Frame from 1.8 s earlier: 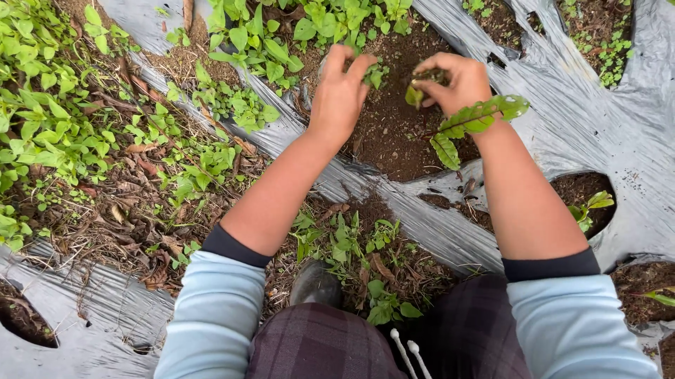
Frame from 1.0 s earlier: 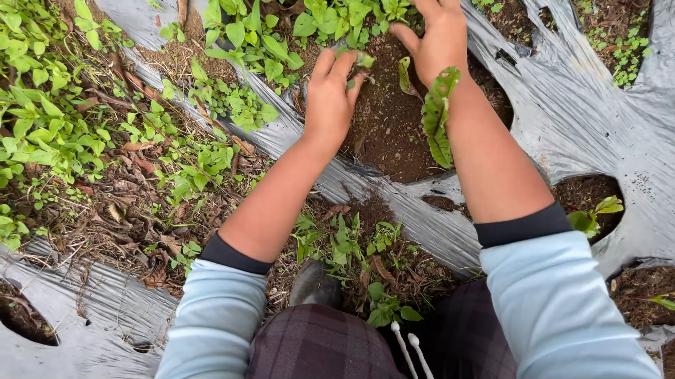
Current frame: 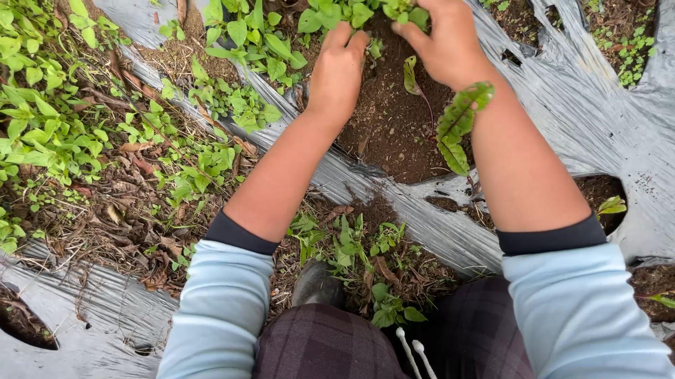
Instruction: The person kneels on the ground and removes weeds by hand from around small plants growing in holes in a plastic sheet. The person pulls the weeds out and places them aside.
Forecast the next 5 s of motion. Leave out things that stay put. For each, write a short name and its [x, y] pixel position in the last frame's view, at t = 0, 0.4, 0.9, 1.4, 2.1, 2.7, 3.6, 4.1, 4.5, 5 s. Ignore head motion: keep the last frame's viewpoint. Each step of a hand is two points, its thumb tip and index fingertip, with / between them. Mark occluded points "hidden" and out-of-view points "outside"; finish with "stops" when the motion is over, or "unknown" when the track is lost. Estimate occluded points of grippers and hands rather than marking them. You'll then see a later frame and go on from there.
leafy green weed clump: [403, 11] [426, 25] [450, 62] [453, 81] [458, 104] hidden hidden hidden hidden hidden
small weed sprig: [373, 48] [377, 70] [386, 65] [391, 57] [396, 119] [418, 161] [410, 145] hidden hidden hidden
left hand: [348, 67]/[361, 36] [374, 82]/[371, 56] [389, 78]/[391, 55] [386, 67]/[386, 51] [371, 126]/[389, 111] [409, 162]/[416, 150] [406, 160]/[405, 143] [401, 166]/[400, 163] [370, 280]/[388, 262] [311, 277]/[331, 263]
right hand: [394, 25]/[403, 17] [418, 52]/[419, 26] [443, 83]/[456, 64] unknown

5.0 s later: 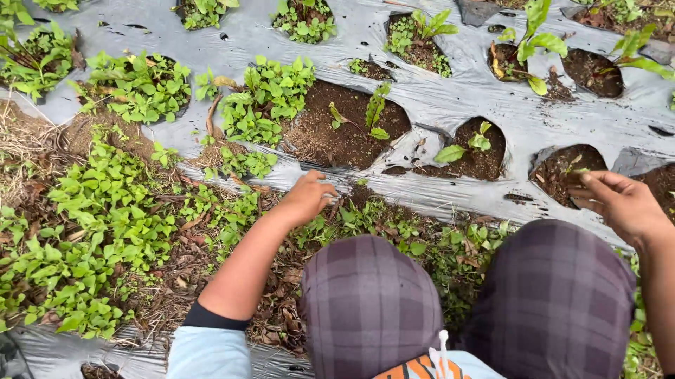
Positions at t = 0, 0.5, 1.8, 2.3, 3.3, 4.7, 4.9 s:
bunch of small weed seedlings: [441, 65] [441, 65] [441, 65] [441, 65] [441, 66] [442, 59] [427, 62]
left hand: [328, 202]/[337, 195] [350, 193]/[349, 187] [379, 71]/[378, 70] [381, 61]/[386, 58] [421, 65]/[422, 53] [401, 56]/[409, 48] [402, 48]/[406, 45]
right hand: [582, 179]/[574, 177] [522, 268]/[506, 267] [455, 66]/[452, 64] [443, 80]/[443, 72] [442, 69]/[441, 66] [431, 65]/[435, 58] [424, 67]/[428, 61]

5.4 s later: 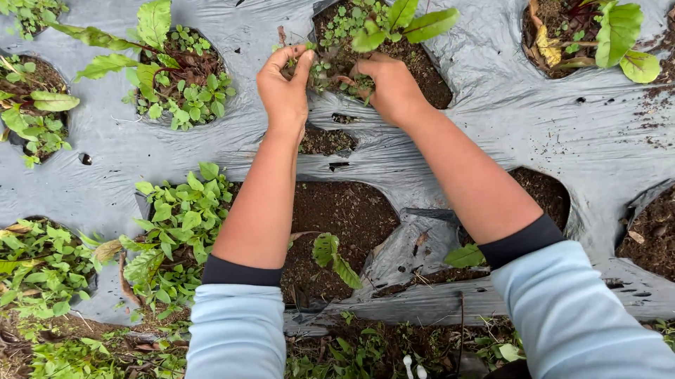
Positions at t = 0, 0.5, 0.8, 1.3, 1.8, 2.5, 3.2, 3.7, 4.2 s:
bunch of small weed seedlings: [361, 86] [355, 80] [341, 53] [388, 55] [362, 106] [297, 150] [333, 147] [343, 115] [338, 196]
tuft of small weeds with roots: [312, 65] [301, 72] [302, 80] [318, 91] [281, 136] [242, 144] [230, 155] [259, 135] [294, 181]
left hand: [309, 53]/[305, 48] [309, 73]/[303, 65] [308, 81]/[309, 73] [326, 111]/[332, 96] [287, 141]/[284, 128] [257, 138]/[249, 131] [244, 149]/[234, 140] [270, 147]/[263, 133] [292, 201]/[293, 190]
right hand: [367, 96]/[353, 76] [349, 87]/[343, 74] [341, 65]/[344, 40] [379, 72]/[372, 54] [377, 114]/[344, 87] [314, 144]/[294, 130] [339, 141]/[323, 129] [328, 141]/[326, 127] [350, 180]/[348, 176]

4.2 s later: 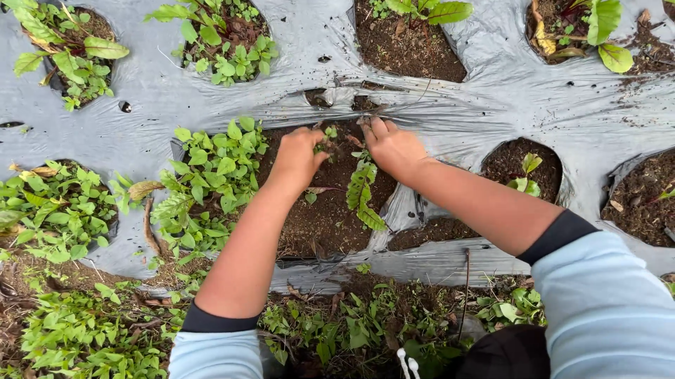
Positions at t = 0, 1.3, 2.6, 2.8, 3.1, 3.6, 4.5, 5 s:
bunch of small weed seedlings: [364, 156] [333, 177] hidden hidden hidden hidden hidden hidden
handful of leafy green weeds: [249, 138] [249, 138] [249, 138] [249, 138] [249, 138] [249, 138] [249, 138] [302, 141]
left hand: [324, 155]/[326, 144] [316, 205]/[313, 178] [326, 219]/[328, 208] [329, 221]/[329, 216] [316, 214]/[319, 211] [300, 171]/[303, 167] [230, 238]/[230, 222] [251, 186]/[230, 172]
right hand: [377, 140]/[375, 137] [362, 174]/[336, 161] [363, 177]/[351, 173] [362, 157]/[357, 158] [375, 129]/[376, 123] [381, 164]/[375, 161] [251, 191]/[249, 182] [289, 164]/[292, 163]

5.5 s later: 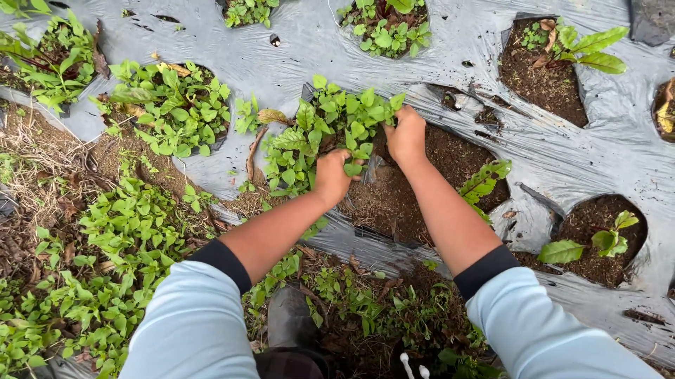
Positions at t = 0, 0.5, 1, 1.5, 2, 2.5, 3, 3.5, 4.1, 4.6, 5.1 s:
bunch of broad-leaved green weeds: [354, 145] [356, 110] [357, 154] [349, 113] [351, 152] [356, 182] [268, 174] [303, 159] [289, 151] [258, 162] [258, 165]
handful of leafy green weeds: [388, 108] [408, 103] [363, 115] [384, 116] [371, 112] [355, 109] [354, 139] [375, 133] [352, 165] [345, 169] [348, 163]
left hand: [356, 156]/[351, 154] [362, 128]/[353, 123] [361, 168]/[350, 176] [351, 121]/[347, 119] [356, 165]/[348, 163] [354, 200]/[352, 185] [279, 188]/[275, 172] [318, 196]/[316, 171] [299, 175]/[293, 171] [280, 173]/[272, 163] [271, 185]/[270, 177]
right hand: [383, 118]/[385, 114] [401, 113]/[406, 111] [375, 128]/[372, 107] [386, 126]/[390, 110] [364, 121]/[363, 115] [367, 124]/[363, 110] [351, 151]/[346, 138] [353, 154]/[350, 146] [351, 176]/[335, 161] [335, 177]/[330, 165] [346, 172]/[338, 155]

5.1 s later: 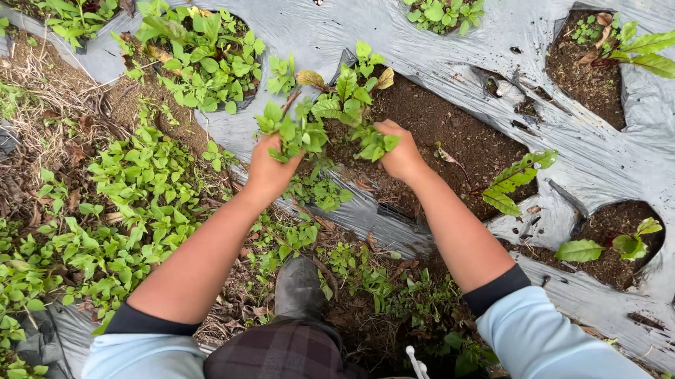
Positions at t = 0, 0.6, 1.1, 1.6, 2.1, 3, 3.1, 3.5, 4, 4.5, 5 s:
bunch of broad-leaved green weeds: [290, 131] [297, 142] [254, 126] [289, 97] [290, 107] [347, 152] [348, 160] [343, 140] [346, 148] [323, 149] [254, 177]
handful of leafy green weeds: [373, 142] [336, 158] [316, 151] [314, 144] [356, 144] [364, 154] [358, 166] [359, 146] [362, 150] [332, 156] [268, 182]
left hand: [301, 153]/[300, 145] [304, 164]/[303, 157] [275, 141]/[272, 158] [304, 132]/[297, 111] [300, 129]/[293, 119] [334, 167]/[332, 159] [331, 174]/[327, 165] [320, 157]/[322, 145] [328, 166]/[326, 162] [309, 164]/[312, 147] [242, 210]/[235, 191]
right hand: [373, 150]/[367, 132] [356, 164]/[339, 139] [335, 161]/[324, 132] [330, 158]/[329, 125] [361, 166]/[340, 140] [374, 160]/[360, 142] [380, 167]/[359, 144] [387, 149]/[371, 124] [377, 155]/[363, 133] [353, 159]/[338, 131] [268, 187]/[262, 160]

